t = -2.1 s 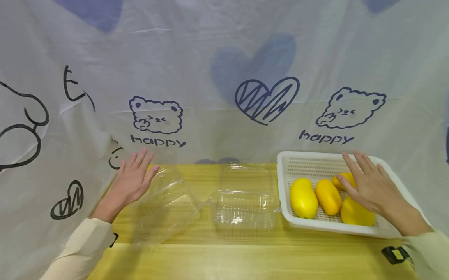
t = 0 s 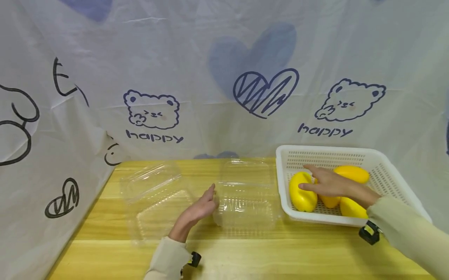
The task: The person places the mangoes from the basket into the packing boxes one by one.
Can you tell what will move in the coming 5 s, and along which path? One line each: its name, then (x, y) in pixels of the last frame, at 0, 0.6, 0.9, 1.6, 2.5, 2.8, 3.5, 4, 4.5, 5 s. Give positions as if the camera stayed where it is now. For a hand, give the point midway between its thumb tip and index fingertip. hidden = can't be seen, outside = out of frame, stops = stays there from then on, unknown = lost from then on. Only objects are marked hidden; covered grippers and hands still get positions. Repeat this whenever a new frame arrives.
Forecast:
long yellow mango: (302, 192) (302, 192) (302, 192) (299, 192) (299, 191) (302, 192) (308, 181) (319, 174) (326, 163) (328, 166)
clear plastic clamshell box: (246, 198) (250, 199) (250, 200) (239, 196) (234, 194) stops
left hand: (214, 191) (218, 193) (217, 198) (208, 197) (201, 198) stops
right hand: (295, 173) (294, 178) (295, 181) (291, 183) (292, 184) (294, 182) (298, 173) (312, 167) (323, 148) (324, 150)

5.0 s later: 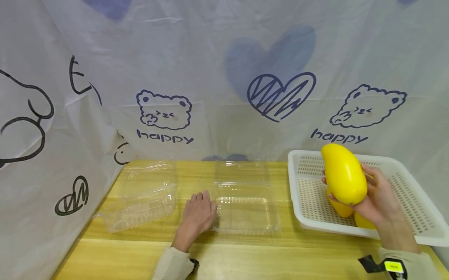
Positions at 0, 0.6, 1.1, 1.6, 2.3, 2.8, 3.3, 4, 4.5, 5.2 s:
long yellow mango: (344, 174) (339, 171) (330, 173) (318, 179) (311, 174) (296, 176) (287, 183) (261, 195) (248, 203) (242, 213)
right hand: (341, 157) (334, 156) (329, 159) (314, 165) (309, 161) (296, 168) (287, 169) (258, 188) (248, 196) (243, 206)

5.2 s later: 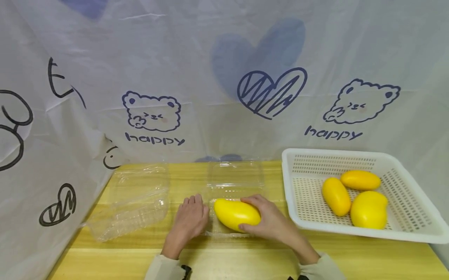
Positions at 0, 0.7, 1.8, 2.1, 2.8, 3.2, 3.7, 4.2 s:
right hand: (237, 209) (234, 212) (234, 208) (240, 201) (265, 185) (286, 169) (310, 158) (312, 167)

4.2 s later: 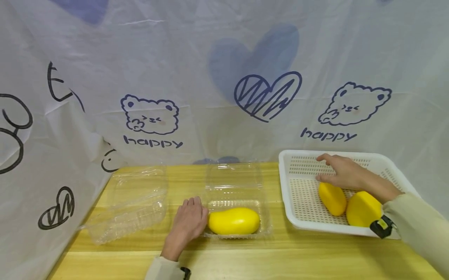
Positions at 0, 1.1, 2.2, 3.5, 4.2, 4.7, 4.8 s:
small orange-yellow mango: (333, 198) (333, 196) (332, 196) (337, 194) (332, 184) stops
right hand: (308, 168) (314, 185) (312, 189) (315, 183) (312, 171) stops

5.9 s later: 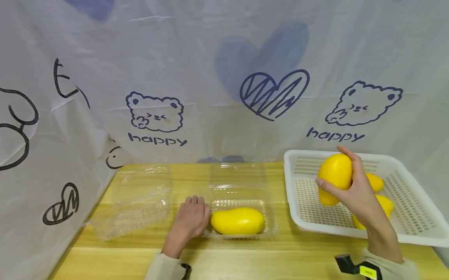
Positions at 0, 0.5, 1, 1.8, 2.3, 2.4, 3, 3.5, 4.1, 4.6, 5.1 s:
small orange-yellow mango: (335, 179) (316, 179) (301, 182) (284, 188) (274, 190) (271, 192) (255, 195) (245, 190) (233, 191) (231, 197) (229, 200)
right hand: (322, 162) (310, 159) (293, 166) (277, 170) (267, 173) (264, 175) (249, 180) (241, 177) (230, 184) (228, 190) (227, 193)

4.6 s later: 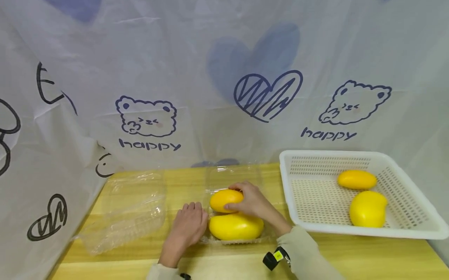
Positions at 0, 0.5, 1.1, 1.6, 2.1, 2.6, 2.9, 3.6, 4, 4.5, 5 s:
small orange-yellow mango: (228, 201) (226, 204) (224, 206) (223, 207) (219, 208) stops
clear plastic clamshell box: (235, 205) (235, 205) (235, 204) (234, 205) (233, 204) (229, 204) (228, 205) (227, 202) stops
right hand: (225, 194) (224, 196) (223, 199) (225, 198) (243, 178) (253, 175) (255, 176) (252, 179) (252, 178) (253, 172) (253, 171)

